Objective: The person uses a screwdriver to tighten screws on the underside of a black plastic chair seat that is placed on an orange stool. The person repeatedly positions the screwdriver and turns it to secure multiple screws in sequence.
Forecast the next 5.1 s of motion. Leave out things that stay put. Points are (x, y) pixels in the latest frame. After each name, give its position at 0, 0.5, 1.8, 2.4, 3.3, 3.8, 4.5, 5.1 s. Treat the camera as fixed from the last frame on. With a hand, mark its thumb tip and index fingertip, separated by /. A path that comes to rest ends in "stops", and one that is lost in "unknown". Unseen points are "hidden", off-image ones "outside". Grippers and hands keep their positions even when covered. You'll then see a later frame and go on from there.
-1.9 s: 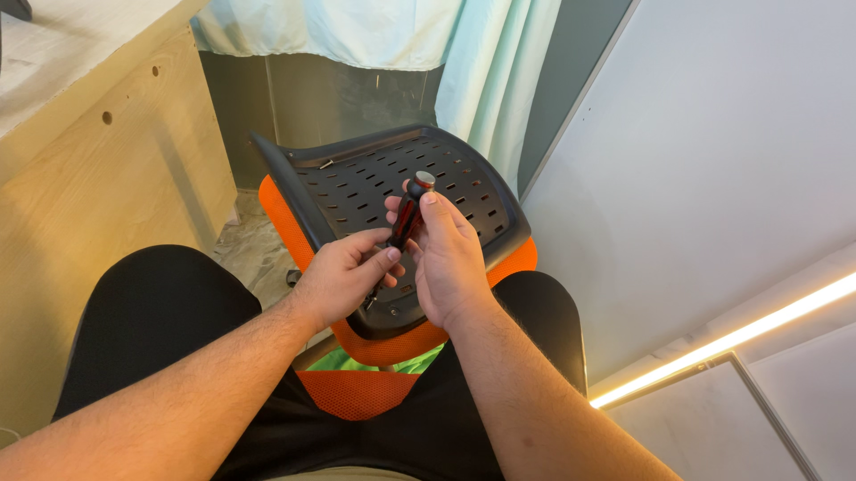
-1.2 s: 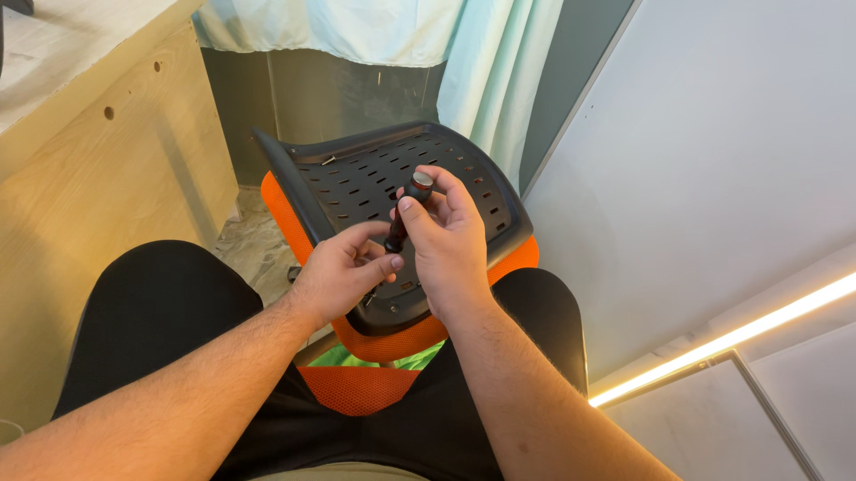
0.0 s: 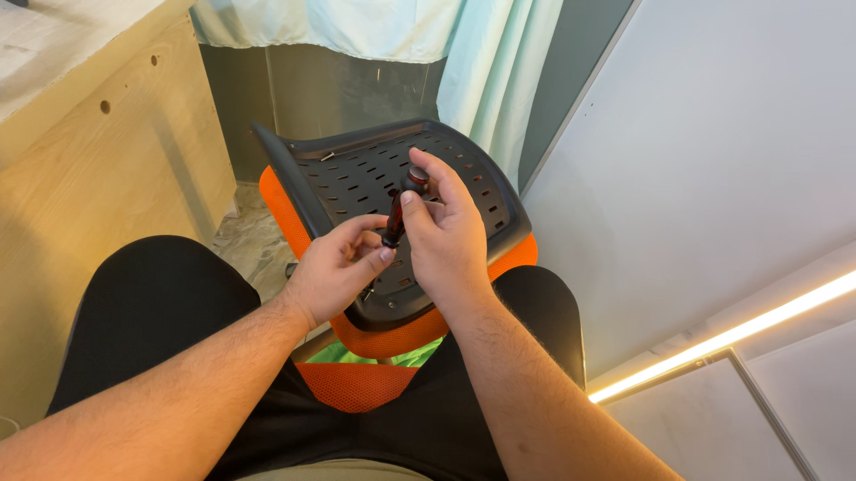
left hand: (388, 255)/(390, 228) (372, 299)/(363, 293) (379, 296)/(373, 288) (376, 299)/(366, 295) (396, 271)/(384, 240) (395, 253)/(406, 234) (388, 255)/(391, 241) (384, 246)/(399, 240)
right hand: (407, 196)/(409, 157) (406, 214)/(413, 154) (408, 198)/(407, 144) (403, 205)/(401, 156) (394, 206)/(392, 158) (424, 187)/(406, 170) (425, 185)/(406, 186) (423, 183)/(404, 186)

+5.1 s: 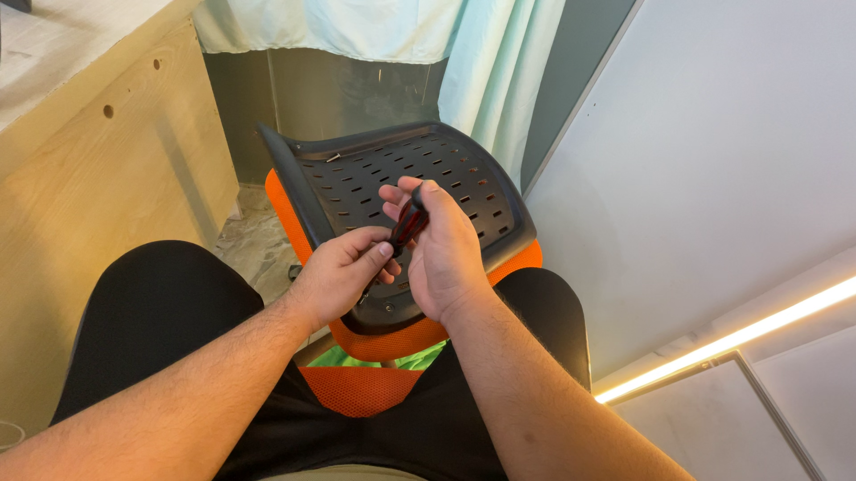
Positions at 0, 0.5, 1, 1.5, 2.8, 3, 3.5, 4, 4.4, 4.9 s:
red and black screwdriver: (403, 231) (398, 227) (395, 229) (391, 230) (392, 226) (393, 229) (385, 225) (400, 228) (404, 231) (406, 232)
left hand: (387, 248)/(402, 242) (387, 248)/(402, 241) (382, 250)/(391, 239) (341, 264)/(354, 245) (379, 303)/(369, 299) (377, 301)/(379, 294) (399, 252)/(396, 234) (398, 258)/(404, 240) (396, 250)/(414, 242) (398, 249)/(413, 248)
right hand: (426, 185)/(407, 188) (422, 187)/(409, 182) (410, 186)/(411, 176) (400, 200)/(396, 175) (395, 200)/(390, 139) (391, 209)/(391, 164) (389, 186)/(385, 151) (418, 181)/(410, 178) (426, 186)/(405, 188) (430, 190)/(406, 185)

